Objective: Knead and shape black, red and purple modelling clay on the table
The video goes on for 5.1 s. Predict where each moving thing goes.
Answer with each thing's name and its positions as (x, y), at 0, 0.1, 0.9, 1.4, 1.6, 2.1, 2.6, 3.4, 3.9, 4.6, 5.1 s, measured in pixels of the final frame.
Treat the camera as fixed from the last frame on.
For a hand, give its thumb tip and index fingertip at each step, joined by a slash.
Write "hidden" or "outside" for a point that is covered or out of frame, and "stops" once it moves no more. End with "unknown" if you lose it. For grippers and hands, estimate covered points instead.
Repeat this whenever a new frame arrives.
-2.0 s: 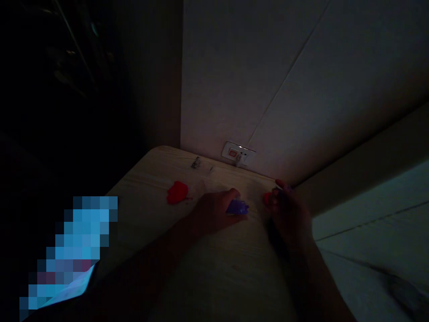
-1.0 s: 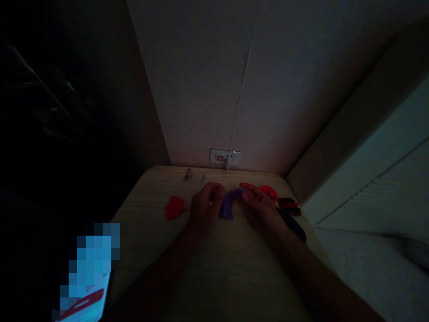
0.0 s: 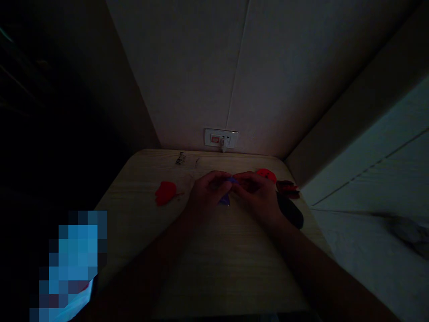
red clay piece: (166, 192) (166, 192) (166, 192) (166, 192) (166, 192) (166, 192) (166, 192) (166, 192) (167, 188) (213, 188) (223, 196)
purple clay piece: (232, 181) (232, 180) (231, 183) (234, 181) (233, 180) (231, 183) (234, 181) (230, 179) (188, 180) (186, 181) (184, 181)
left hand: (231, 182)/(230, 177) (231, 181)/(229, 177) (233, 182)/(229, 181) (230, 180)/(225, 176) (230, 179)/(225, 175) (236, 189)/(229, 181) (231, 181)/(227, 179) (210, 166)/(212, 161) (175, 199)/(171, 189) (217, 184)/(216, 185) (223, 184)/(223, 191)
right hand: (230, 186)/(234, 178) (230, 186)/(233, 177) (231, 184)/(231, 182) (228, 190)/(230, 184) (230, 187)/(232, 186) (235, 179)/(234, 185) (227, 189)/(229, 181) (233, 176)/(233, 176) (186, 177)/(188, 177) (214, 190)/(213, 204) (229, 191)/(227, 206)

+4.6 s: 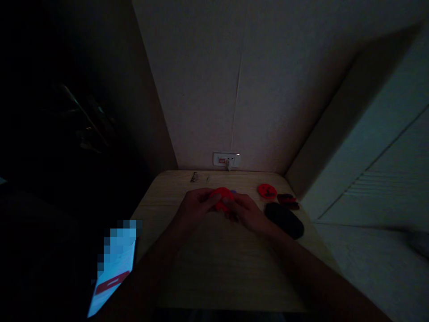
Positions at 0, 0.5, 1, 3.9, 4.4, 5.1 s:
red clay piece: (222, 199) (230, 205) (229, 208) hidden hidden (215, 205)
left hand: (224, 195)/(224, 196) (228, 195)/(229, 201) (227, 199)/(227, 203) (210, 194)/(219, 186) (202, 194)/(211, 183) (192, 182)/(221, 180)
right hand: (222, 199)/(222, 212) (233, 200)/(233, 213) (232, 203)/(228, 213) (199, 208)/(204, 211) unknown

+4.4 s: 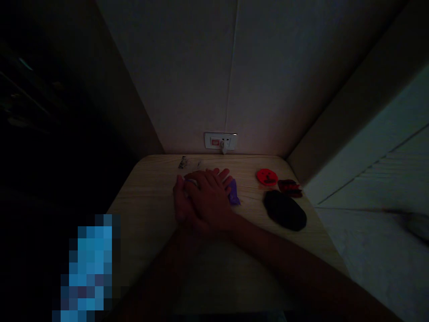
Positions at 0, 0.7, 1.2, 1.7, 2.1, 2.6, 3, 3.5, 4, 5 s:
red clay piece: hidden (206, 198) (217, 175) (230, 189) (230, 200) (230, 204) (230, 204) (231, 200) (237, 190) (237, 176)
left hand: (190, 185)/(201, 171) (175, 171)/(213, 167) (201, 169)/(213, 169) (225, 182)/(227, 184) (229, 185)/(230, 193) (226, 185)/(232, 198) (223, 184)/(226, 199) (230, 186)/(231, 196) (237, 190)/(233, 197) (213, 177)/(217, 177)

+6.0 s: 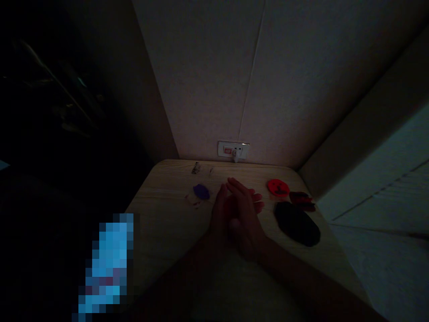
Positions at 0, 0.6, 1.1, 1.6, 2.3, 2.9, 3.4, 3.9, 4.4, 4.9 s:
red clay piece: (231, 207) (229, 207) (242, 197) (240, 194) (232, 188) (243, 190) (241, 191) (240, 192) (237, 191) (237, 189)
left hand: (228, 187)/(256, 193) (215, 178)/(241, 180) (238, 188)/(242, 190) (238, 189)/(238, 188) (233, 184)/(234, 185) (241, 190)/(237, 181) (239, 193)/(238, 187) (239, 193)/(237, 186) (239, 191)/(239, 188) (239, 190)/(238, 185)
right hand: (232, 222)/(228, 185) (236, 204)/(236, 197) (248, 186)/(246, 191) (245, 191)/(245, 186) (238, 210)/(227, 193) (243, 194)/(240, 192) (242, 194)/(242, 194) (244, 195)/(242, 184) (244, 196)/(242, 190) (247, 204)/(235, 196)

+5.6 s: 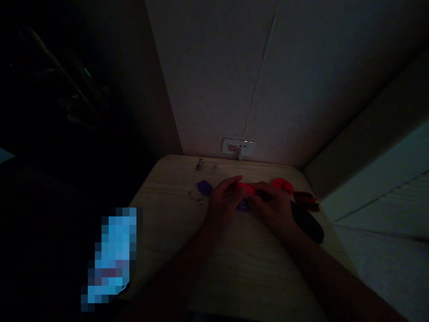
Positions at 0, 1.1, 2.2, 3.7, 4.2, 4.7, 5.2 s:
red clay piece: (246, 190) (245, 189) hidden (228, 189) stops
purple clay in plastic wrapper: (244, 206) (244, 206) (243, 200) (239, 200) (238, 204) (238, 205) (238, 214)
left hand: (245, 187)/(242, 178) (248, 190)/(242, 182) (242, 201)/(237, 196) (236, 203)/(241, 199) (233, 207)/(238, 206) (233, 206)/(238, 210) (240, 203)/(249, 212)
right hand: (245, 195)/(245, 188) (248, 189)/(246, 189) (244, 190)/(244, 191) (241, 213)/(240, 203) (238, 216)/(236, 201) (238, 217)/(234, 204) (240, 206)/(238, 206)

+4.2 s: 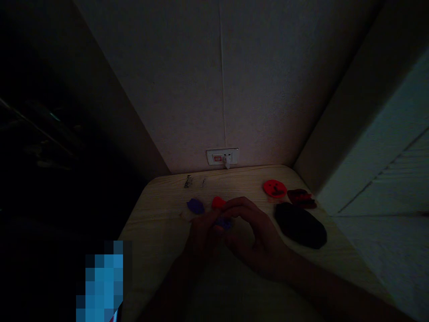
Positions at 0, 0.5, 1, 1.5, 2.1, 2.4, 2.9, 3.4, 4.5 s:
purple clay in plastic wrapper: (224, 223) (224, 224) (229, 234) (229, 237) (224, 231) stops
left hand: (220, 226)/(231, 221) (221, 225)/(232, 225) (226, 221)/(242, 226) (222, 213)/(234, 242) (216, 207)/(227, 232) (218, 209)/(227, 229) (217, 207)/(227, 230) (215, 206)/(220, 225) (217, 207)/(224, 223)
right hand: (227, 236)/(220, 221) (226, 237)/(219, 224) (228, 224)/(226, 223) (230, 222)/(230, 222) (232, 226)/(221, 217) (232, 228)/(222, 221) (232, 227)/(222, 216) (233, 232)/(220, 225) (231, 229)/(220, 222)

